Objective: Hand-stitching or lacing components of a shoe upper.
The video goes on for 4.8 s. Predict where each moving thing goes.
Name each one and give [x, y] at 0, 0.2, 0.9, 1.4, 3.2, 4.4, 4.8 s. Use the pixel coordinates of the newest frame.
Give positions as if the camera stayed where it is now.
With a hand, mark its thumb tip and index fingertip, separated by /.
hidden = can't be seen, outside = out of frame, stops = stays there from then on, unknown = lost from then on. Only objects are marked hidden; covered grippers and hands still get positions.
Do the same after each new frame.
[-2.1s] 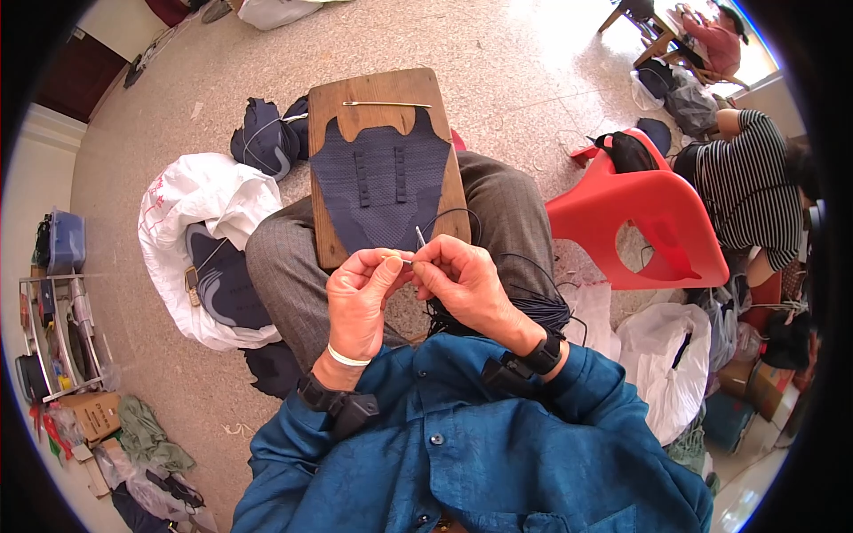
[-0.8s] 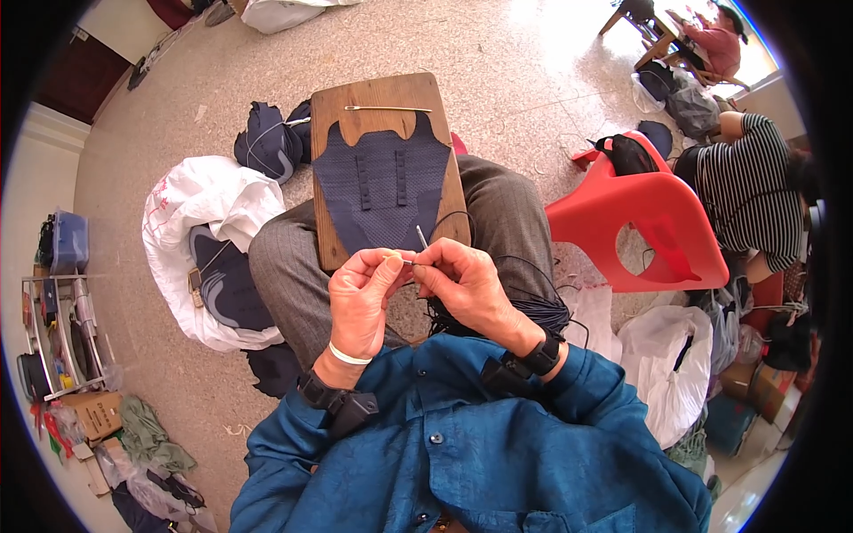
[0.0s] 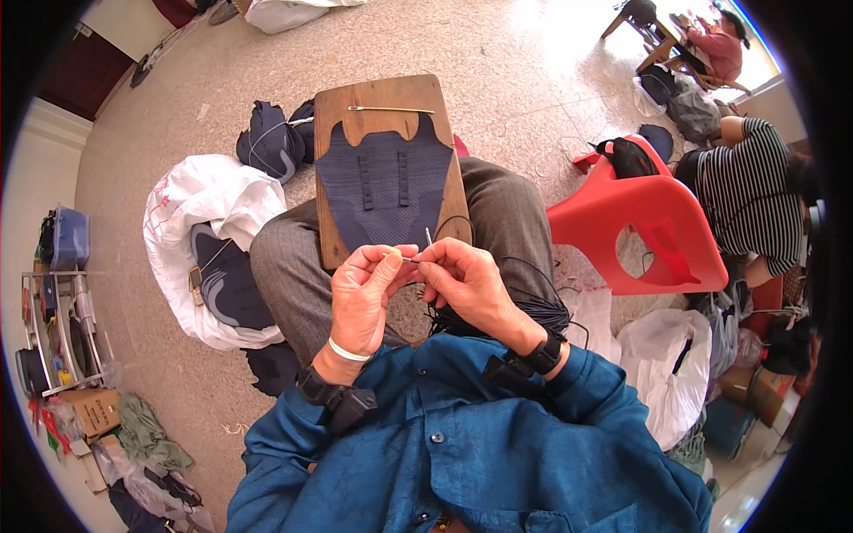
dark lace with metal needle tips: [413, 261] [412, 263] [397, 257] [412, 208] [384, 204] [410, 202] [408, 202]
left hand: [391, 253]/[398, 251] [393, 256]/[400, 254] [340, 229]/[345, 225] [332, 187]/[335, 185] [362, 211]/[362, 206] [393, 212]/[390, 198] [396, 216]/[393, 200]
right hand: [420, 267]/[418, 268] [421, 268]/[418, 267] [434, 232]/[427, 228] [510, 147]/[499, 152] [398, 205]/[396, 201] [427, 200]/[429, 199] [425, 199]/[428, 200]

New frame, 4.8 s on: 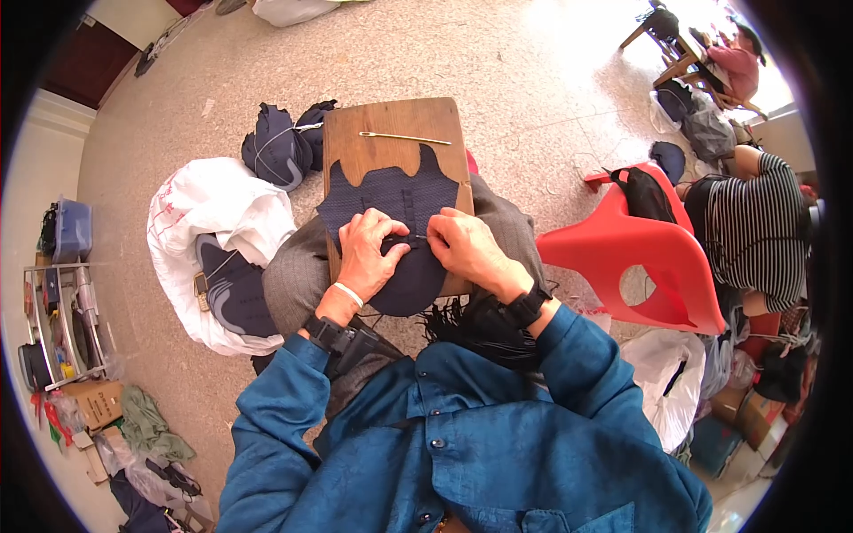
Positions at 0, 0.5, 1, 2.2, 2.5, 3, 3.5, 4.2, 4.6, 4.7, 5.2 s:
navy knit shoe upper: [396, 224] [399, 224] [400, 221] [401, 228] [401, 229] [392, 237] stops
dark lace with metal needle tips: [418, 237] [412, 237] [406, 237] [420, 240] [414, 242] [389, 248] [411, 245] [393, 247] [399, 247] [398, 246] [388, 242]
left hand: [406, 249]/[404, 234] [406, 250]/[404, 234] [407, 249]/[406, 234] [404, 238]/[406, 235] [396, 238]/[395, 235] [343, 268]/[341, 269] [368, 251]/[360, 243] [379, 251]/[376, 248] [392, 248]/[390, 246] [391, 247]/[389, 245] [383, 247]/[383, 245]
right hand: [436, 235]/[439, 236] [424, 235]/[429, 234] [424, 237]/[420, 234] [443, 238]/[429, 225] [442, 238]/[428, 226] [432, 245]/[424, 233] [462, 212]/[455, 213] [410, 235]/[404, 231] [410, 241]/[405, 237] [406, 243]/[402, 239] [395, 251]/[396, 248]

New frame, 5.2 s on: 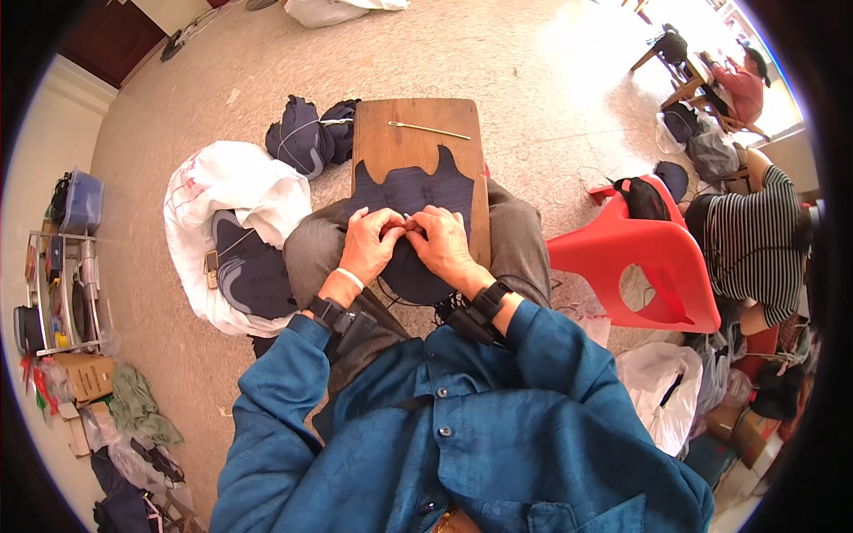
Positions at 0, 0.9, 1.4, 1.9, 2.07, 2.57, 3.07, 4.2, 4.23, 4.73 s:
navy knit shoe upper: [413, 224] [415, 228] [407, 221] [410, 224] [408, 225] [415, 233] [420, 247] [414, 226] stops
dark lace with metal needle tips: [405, 224] [441, 232] [426, 221] [427, 221] [426, 219] [429, 234] [428, 209] [426, 189] [426, 189] [395, 186]
left hand: [400, 228]/[401, 227] [393, 239]/[403, 221] [389, 247]/[391, 245] [411, 288]/[412, 240] [415, 279]/[416, 243] [416, 290]/[437, 275] [419, 290]/[416, 281] [431, 195]/[439, 209] [431, 195]/[439, 209] [396, 188]/[415, 197]
right hand: [411, 232]/[413, 230] [453, 190]/[453, 196] [436, 197]/[431, 203] [438, 192]/[432, 199] [437, 190]/[432, 200] [442, 191]/[436, 198] [440, 168]/[431, 176] [421, 158]/[413, 163] [421, 158]/[413, 163] [422, 187]/[406, 185]

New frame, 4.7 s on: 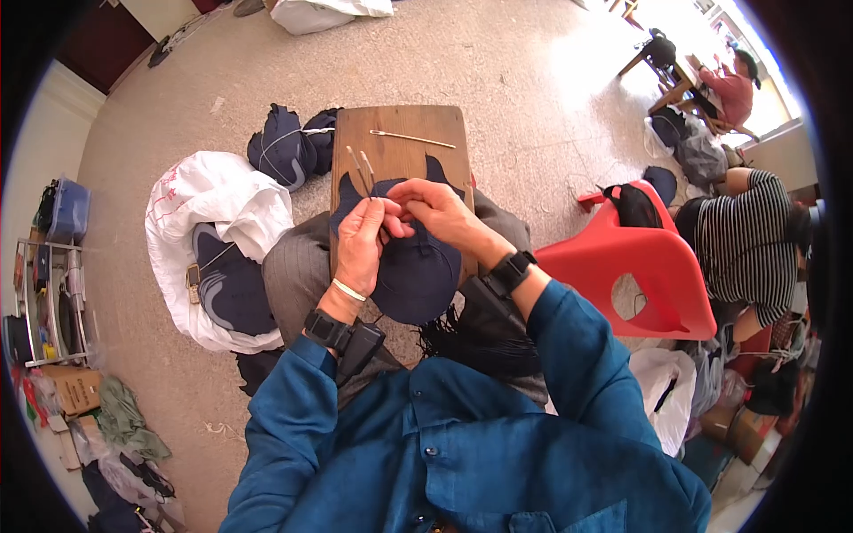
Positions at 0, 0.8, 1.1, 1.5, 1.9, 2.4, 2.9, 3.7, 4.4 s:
navy knit shoe upper: [411, 253] [411, 253] [411, 253] [395, 234] [400, 230] [412, 223] [407, 233] [407, 244] hidden
dark lace with metal needle tips: [377, 200] [384, 190] [399, 198] [415, 201] [419, 198] [443, 160] [425, 194] [423, 182] [405, 193]
left hand: [378, 202]/[398, 212] [388, 195]/[405, 193] [378, 226]/[380, 224] [418, 300]/[418, 269] [413, 307]/[421, 267] [413, 312]/[421, 273] [414, 303]/[417, 265] [424, 217]/[430, 215] [410, 159]/[423, 165]
right hand: [406, 201]/[389, 199] [388, 212]/[377, 202] [400, 200]/[394, 205] [415, 198]/[408, 204] [419, 166]/[415, 171] [467, 82]/[465, 85] [435, 138]/[427, 148] [434, 161]/[422, 170] unknown

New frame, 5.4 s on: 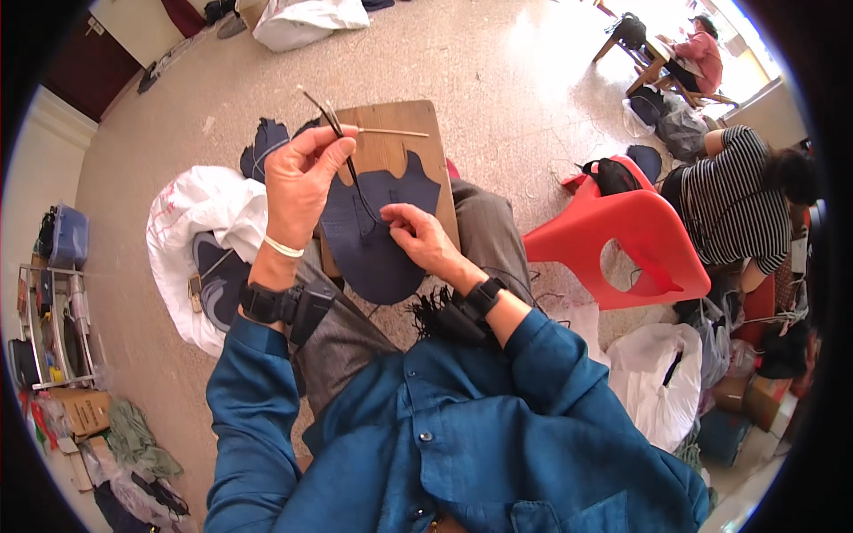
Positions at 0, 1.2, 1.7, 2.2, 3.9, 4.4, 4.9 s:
dark lace with metal needle tips: [356, 180] [352, 193] [368, 170] [375, 169] stops
left hand: [346, 143]/[350, 131] [318, 148]/[332, 149] [348, 181]/[351, 175] [367, 250]/[357, 243] [381, 240]/[373, 239] [379, 237]/[375, 234] [382, 233]/[374, 232]
right hand: [394, 231]/[384, 214] [404, 218]/[398, 216] [392, 238]/[384, 233] [384, 247]/[382, 246] [394, 230]/[399, 224] [396, 235]/[400, 230] [396, 226]/[398, 223]

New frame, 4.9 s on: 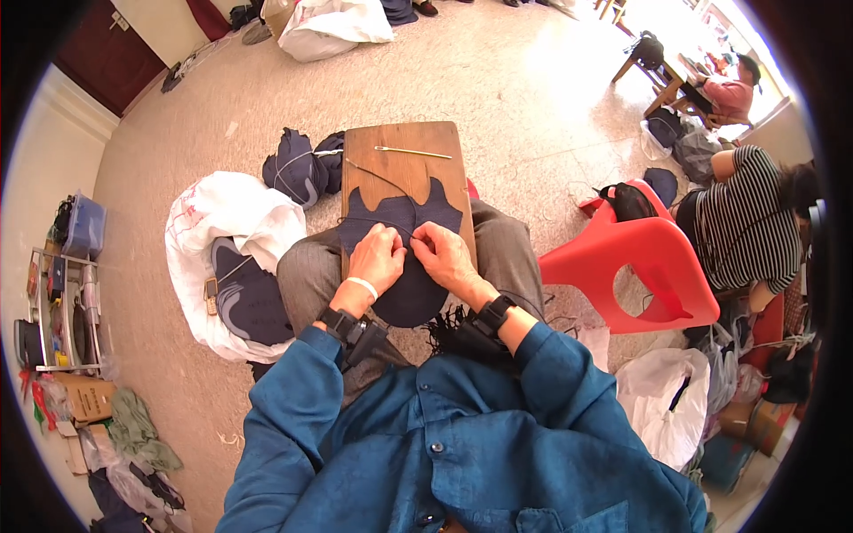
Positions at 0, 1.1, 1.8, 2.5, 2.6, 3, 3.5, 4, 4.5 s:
dark lace with metal needle tips: [400, 191] [387, 209] [389, 210] [381, 208] [389, 213] [394, 214] [399, 215] [385, 254] [401, 259]
left hand: [401, 250]/[393, 248] [382, 167]/[391, 172] [378, 164]/[382, 160] [376, 160]/[367, 169] [380, 162]/[372, 168] [395, 181]/[394, 173] [397, 175]/[394, 165] [293, 213]/[293, 203] [325, 231]/[332, 223]
right hand: [415, 244]/[416, 240] [413, 252]/[411, 249] [413, 254]/[409, 247] [422, 246]/[415, 236] [426, 243]/[417, 233] [411, 243]/[410, 238] [398, 245]/[396, 242] [458, 203]/[448, 196] [486, 211]/[480, 208]

